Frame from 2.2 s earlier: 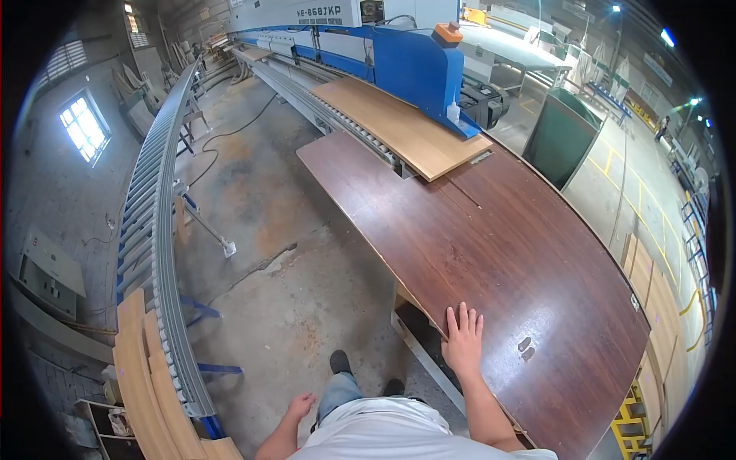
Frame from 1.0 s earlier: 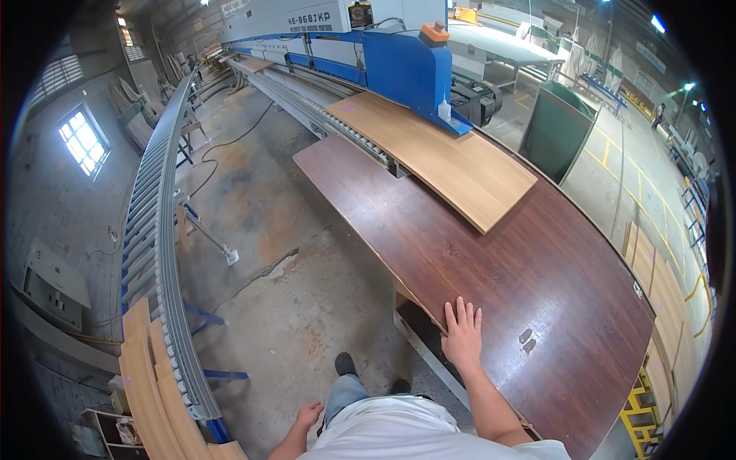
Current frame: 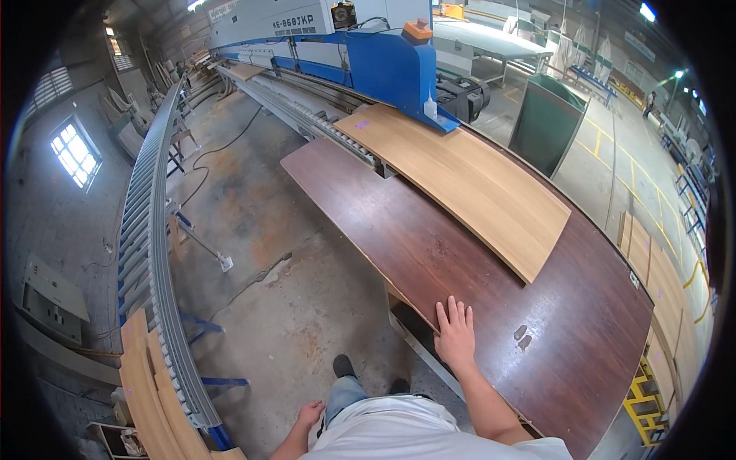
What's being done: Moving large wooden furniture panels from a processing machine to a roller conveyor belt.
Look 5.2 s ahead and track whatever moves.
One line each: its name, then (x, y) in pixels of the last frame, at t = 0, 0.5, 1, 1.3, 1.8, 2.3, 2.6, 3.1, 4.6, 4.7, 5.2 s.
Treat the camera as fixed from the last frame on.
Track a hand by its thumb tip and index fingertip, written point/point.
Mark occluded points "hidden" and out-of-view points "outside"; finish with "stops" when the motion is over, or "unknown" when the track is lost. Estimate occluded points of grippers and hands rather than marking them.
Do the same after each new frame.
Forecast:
long wooden panel with purple sticker: (458, 184) (458, 184) (481, 192) (478, 174) (453, 134) (448, 129) (436, 128) (420, 144) (211, 400) (204, 423) outside
left hand: (324, 405)/(321, 400) (325, 405)/(322, 402) (305, 335)/(301, 331) (332, 218)/(331, 212) (362, 132)/(358, 133) (356, 143)/(347, 144) (336, 154)/(327, 159) (330, 158)/(320, 175) outside outside outside

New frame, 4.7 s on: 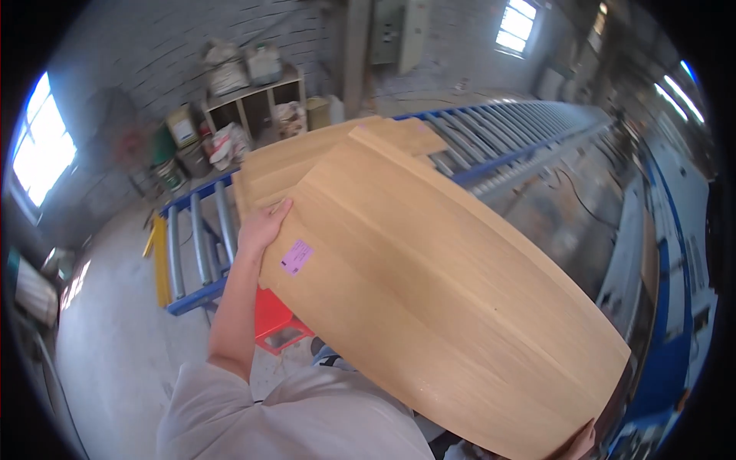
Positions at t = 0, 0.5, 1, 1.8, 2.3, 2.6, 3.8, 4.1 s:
long wooden panel with purple sticker: (437, 293) (307, 227) (302, 167) (325, 139) (327, 144) (325, 134) (334, 137) (331, 139)
left hand: (290, 202)/(282, 220) (171, 273)/(174, 291) (183, 260)/(186, 284) (231, 195)/(229, 216) (247, 203)/(241, 217) (240, 207)/(234, 221) (254, 197)/(248, 210) (256, 196)/(250, 209)
right hand: (599, 414)/(591, 419) (517, 198)/(522, 208) (434, 142)/(442, 149) (413, 126)/(419, 131) (408, 148)/(419, 142) (378, 167)/(392, 171) (384, 163)/(393, 168) (382, 163)/(392, 168)

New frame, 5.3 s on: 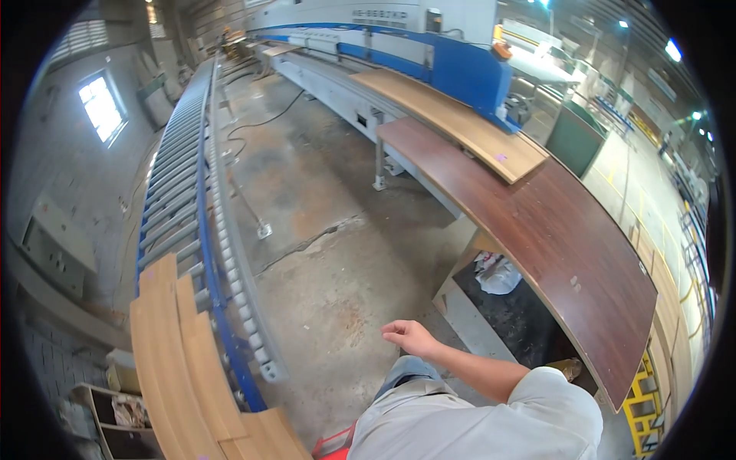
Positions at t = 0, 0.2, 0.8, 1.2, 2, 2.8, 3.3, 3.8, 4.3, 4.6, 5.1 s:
long grooved wooden panel: (451, 117) (451, 117) (451, 117) (451, 117) (451, 117) (451, 117) (451, 117) (538, 150) (533, 155) (533, 170) (535, 207)
left hand: (314, 436)/(310, 437) (332, 409)/(332, 413) (356, 313)/(353, 314) (371, 279)/(370, 280) (376, 279)/(374, 282) (380, 245)/(379, 248) (472, 193)/(471, 196) (481, 173)/(481, 180) (476, 176)/(474, 182) (463, 195)/(464, 202) (445, 235)/(439, 237)
right hand: (385, 336)/(383, 333) (438, 290)/(436, 285) (487, 251)/(498, 235) (490, 252)/(502, 236) (489, 253)/(501, 237) (549, 271)/(552, 273) (542, 242)/(531, 249) (545, 233)/(533, 242) (540, 245)/(534, 249) (537, 259)/(525, 266) (560, 214)/(565, 211)

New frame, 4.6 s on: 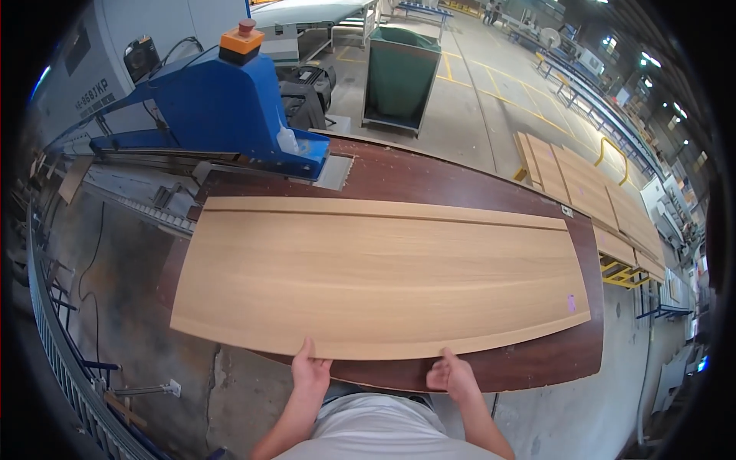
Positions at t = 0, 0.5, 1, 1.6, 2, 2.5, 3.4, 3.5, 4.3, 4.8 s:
long grooved wooden panel: (389, 278) (435, 348) (410, 412) (392, 415) outside hidden hidden hidden outside outside
left hand: (305, 339)/(313, 334) (326, 419)/(319, 409) (360, 451)/(360, 441) (348, 446)/(353, 431) outside outside outside outside outside outside
right hand: (446, 350)/(435, 365) (446, 245)/(448, 229) (435, 286)/(437, 272) (432, 284)/(444, 276) (443, 285)/(457, 267) unknown

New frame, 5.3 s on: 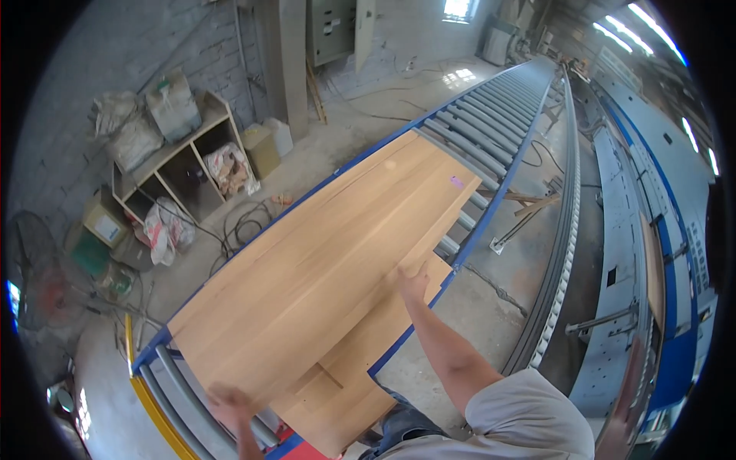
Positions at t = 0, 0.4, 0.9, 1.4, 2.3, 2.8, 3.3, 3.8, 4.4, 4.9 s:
long grooved wooden panel: (328, 274) (525, 378) stops
left hand: (235, 392)/(211, 393) (292, 406)/(281, 394) (330, 432)/(326, 422) (468, 360)/(454, 342) (499, 368)/(483, 358) (499, 368)/(483, 356) (499, 363)/(483, 350) stops
right hand: (400, 270)/(427, 263) (362, 439)/(359, 417) (533, 446)/(541, 436) outside outside outside outside outside outside outside

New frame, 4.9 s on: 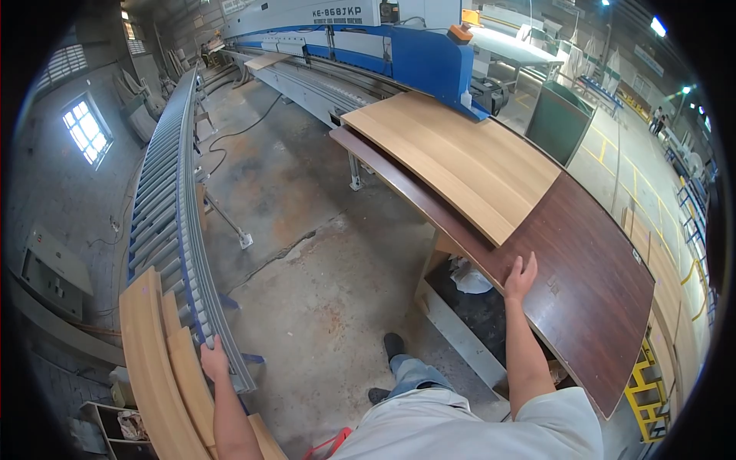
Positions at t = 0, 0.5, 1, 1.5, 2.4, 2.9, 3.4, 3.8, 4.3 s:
wide wooden panel with purple sticker: (454, 161) (454, 161) (454, 161) (506, 117) (474, 151) (477, 176) (365, 225) (242, 401) (181, 442)
left hand: (216, 337)/(206, 343) (215, 338)/(204, 343) (221, 324)/(203, 325) (341, 175)/(338, 169) (352, 146)/(344, 158) (318, 167)/(304, 186) (219, 299)/(222, 329) outside outside
right hand: (519, 259)/(532, 253) (563, 305)/(572, 304) (544, 273)/(555, 272) (522, 263)/(542, 261) (554, 276)/(556, 295) (577, 279)/(571, 295) (553, 206)/(557, 222) (397, 168)/(403, 178) (165, 267)/(183, 260)

